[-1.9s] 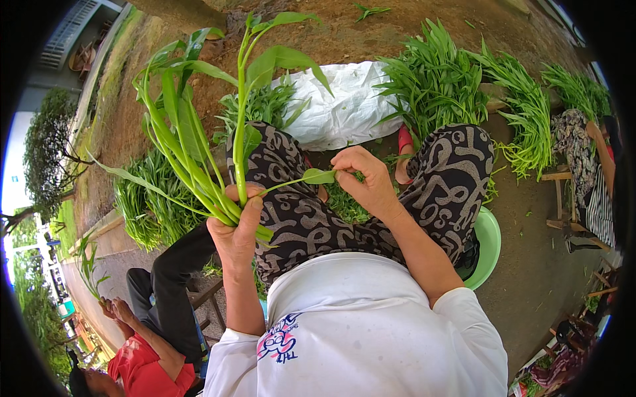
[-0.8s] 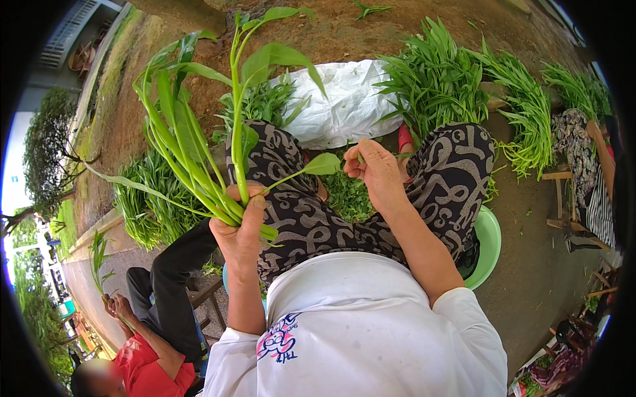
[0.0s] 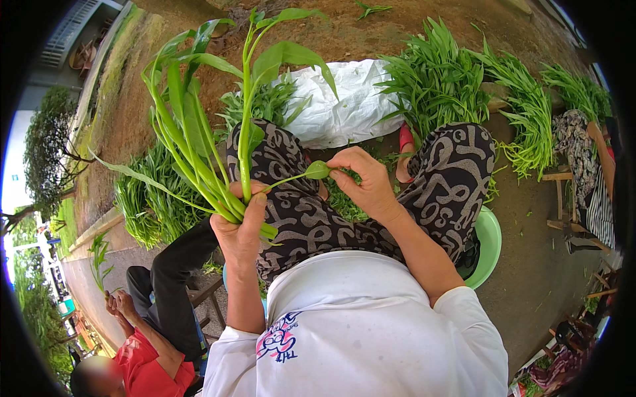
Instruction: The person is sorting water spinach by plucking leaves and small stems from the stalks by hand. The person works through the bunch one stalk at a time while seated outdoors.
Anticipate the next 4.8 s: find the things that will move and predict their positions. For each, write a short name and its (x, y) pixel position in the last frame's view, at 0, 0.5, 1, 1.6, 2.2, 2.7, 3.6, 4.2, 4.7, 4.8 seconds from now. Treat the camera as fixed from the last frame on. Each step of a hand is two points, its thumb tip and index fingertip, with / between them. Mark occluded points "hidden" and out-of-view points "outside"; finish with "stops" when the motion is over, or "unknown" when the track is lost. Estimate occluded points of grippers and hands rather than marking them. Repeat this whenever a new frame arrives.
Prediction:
bunch of water spinach stalks: (202, 144) (214, 143) (216, 143) (201, 148) (242, 141) (222, 144) (225, 148) (207, 149) (217, 150) (218, 149)
left hand: (260, 196)/(259, 189) (269, 200)/(267, 192) (271, 200)/(270, 193) (256, 199)/(255, 191) (272, 208)/(274, 199) (263, 197)/(264, 191) (266, 196)/(267, 188) (254, 191)/(254, 185) (259, 196)/(262, 189) (260, 195)/(262, 189)
right hand: (336, 175)/(334, 164) (339, 174)/(341, 167) (343, 171)/(342, 167) (344, 163)/(342, 154) (335, 183)/(333, 177) (349, 160)/(344, 160) (338, 173)/(333, 172) (342, 165)/(339, 162) (334, 182)/(335, 177) (337, 180)/(340, 176)

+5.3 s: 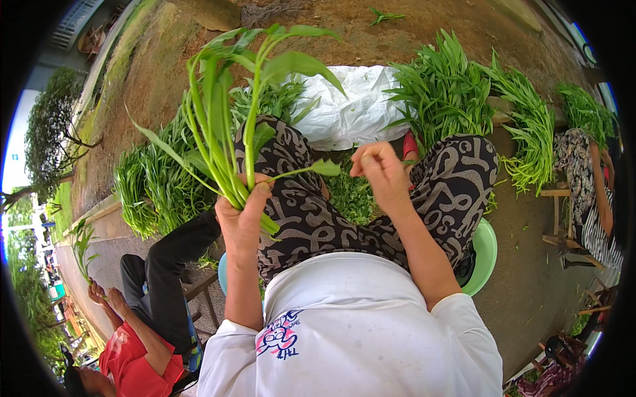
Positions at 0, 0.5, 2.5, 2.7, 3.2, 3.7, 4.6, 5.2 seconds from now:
bunch of water spinach stalks: (221, 141) (220, 141) (230, 145) (236, 147) (246, 146) (256, 143) (247, 152) (259, 154)
left hand: (265, 186)/(265, 179) (265, 186)/(266, 180) (278, 197)/(279, 189) (281, 197)/(281, 189) (290, 197)/(291, 190) (301, 195)/(302, 187) (295, 198)/(295, 189) (305, 200)/(306, 192)
right hand: (364, 159)/(362, 160) (349, 172)/(348, 162) (355, 170)/(354, 160) (345, 182)/(344, 168) (352, 177)/(352, 172) (360, 167)/(355, 164) (349, 180)/(347, 172) (354, 176)/(351, 173)

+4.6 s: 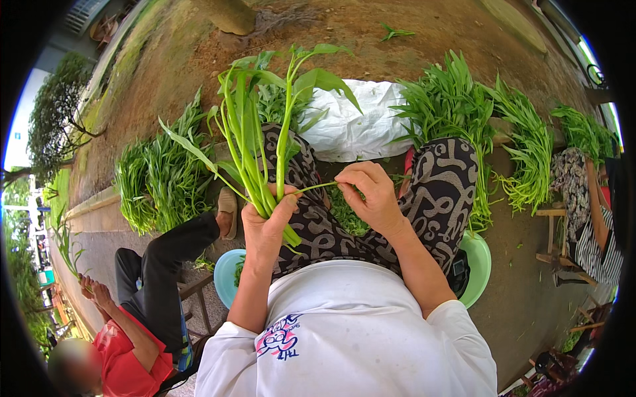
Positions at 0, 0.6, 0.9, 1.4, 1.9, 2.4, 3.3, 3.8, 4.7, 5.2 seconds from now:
bunch of water spinach stalks: (250, 149) (261, 152) (256, 148) (259, 147) (265, 151) (254, 151) (288, 150) (268, 151) (276, 151) (273, 152)
left hand: (292, 197)/(293, 189) (302, 200)/(303, 192) (296, 196)/(297, 190) (298, 196)/(299, 189) (298, 199)/(299, 186) (297, 196)/(296, 186) (323, 205)/(324, 199) (306, 200)/(307, 192) stops
right hand: (345, 185)/(344, 176) (350, 181)/(347, 178) (362, 168)/(363, 162) (347, 187)/(343, 178) (346, 185)/(347, 178) (345, 187)/(348, 182) (371, 161)/(364, 172) (362, 170)/(359, 165) (350, 189)/(350, 184) (363, 173)/(360, 175)

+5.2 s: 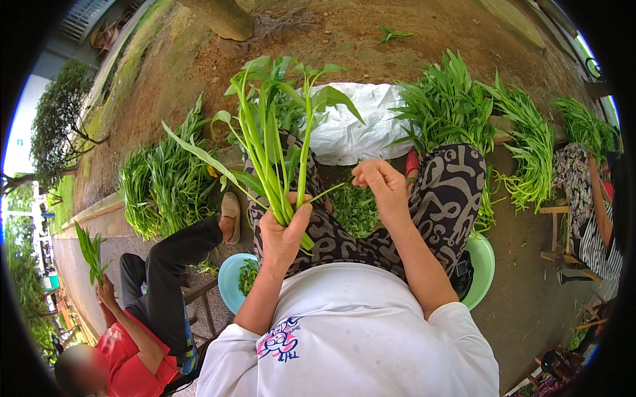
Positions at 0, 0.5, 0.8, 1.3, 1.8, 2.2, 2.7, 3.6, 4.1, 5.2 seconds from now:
bunch of water spinach stalks: (271, 157) (275, 158) (283, 157) (273, 158) (278, 158) (284, 158) (284, 158) (290, 157) (294, 156) (281, 159)
left hand: (308, 207)/(307, 199) (309, 207)/(309, 200) (315, 209)/(315, 201) (309, 207)/(309, 199) (312, 209)/(312, 201) (316, 209)/(318, 202) (318, 209)/(318, 201) (320, 210)/(320, 202) (324, 212)/(323, 205) (319, 209)/(314, 199)
right hand: (361, 175)/(359, 178) (348, 192)/(347, 187) (350, 189)/(347, 188) (357, 176)/(360, 169) (344, 194)/(345, 188) (348, 193)/(346, 190) (366, 174)/(365, 172) (349, 199)/(347, 192) (349, 193)/(349, 189) (350, 187)/(350, 179)

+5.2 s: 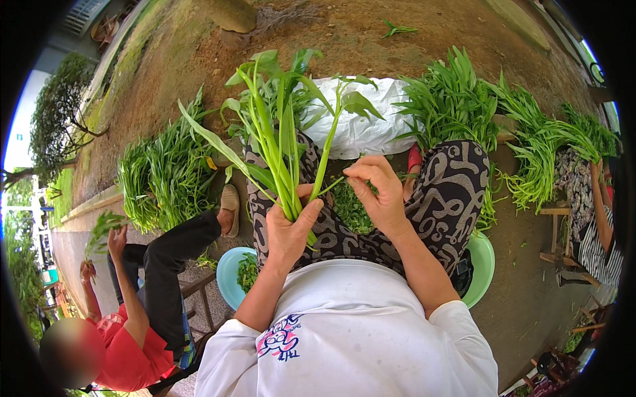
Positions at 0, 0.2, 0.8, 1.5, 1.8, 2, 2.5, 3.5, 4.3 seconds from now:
bunch of water spinach stalks: (281, 151) (284, 150) (291, 150) (286, 152) (286, 152) (288, 152) (288, 151) (297, 152) (295, 153)
left hand: (319, 203)/(314, 193) (321, 203)/(316, 193) (326, 204)/(323, 192) (321, 203)/(317, 193) (320, 202)/(317, 192) (321, 201)/(321, 191) (319, 201)/(321, 190) (328, 206)/(330, 194) (330, 204)/(330, 192)
right hand: (351, 181)/(351, 173) (348, 185)/(348, 177) (352, 187)/(351, 186) (349, 185)/(349, 177) (344, 194)/(344, 187) (346, 194)/(345, 188) (359, 179)/(360, 176) (349, 198)/(349, 195) (342, 196)/(343, 189)

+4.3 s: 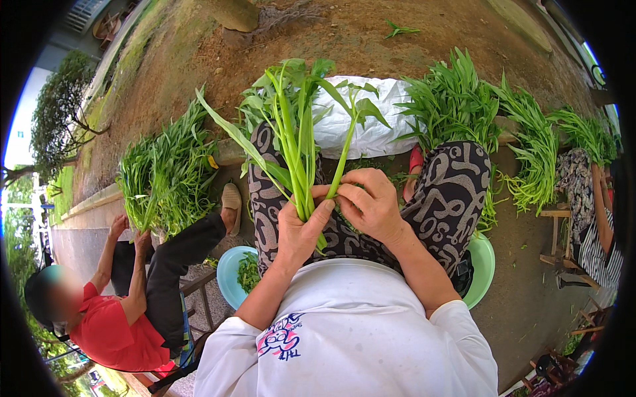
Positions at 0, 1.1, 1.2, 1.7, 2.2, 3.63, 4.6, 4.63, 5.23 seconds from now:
bunch of water spinach stalks: (297, 152) (294, 152) (297, 154) (299, 156) (288, 159) (245, 158) (215, 154) (215, 154) (192, 160)
left hand: (332, 203)/(331, 191) (329, 203)/(333, 194) (330, 203)/(334, 194) (333, 209)/(334, 194) (321, 201)/(322, 187) (287, 192)/(283, 184) (254, 184)/(246, 178) (254, 184)/(246, 178) (238, 190)/(233, 186)
right hand: (343, 196)/(345, 188) (359, 179)/(347, 172) (364, 180)/(352, 168) (368, 171)/(366, 166) (347, 180)/(342, 174) (356, 183)/(354, 166) (357, 177)/(358, 177) (358, 176)/(358, 176) (370, 160)/(367, 164)

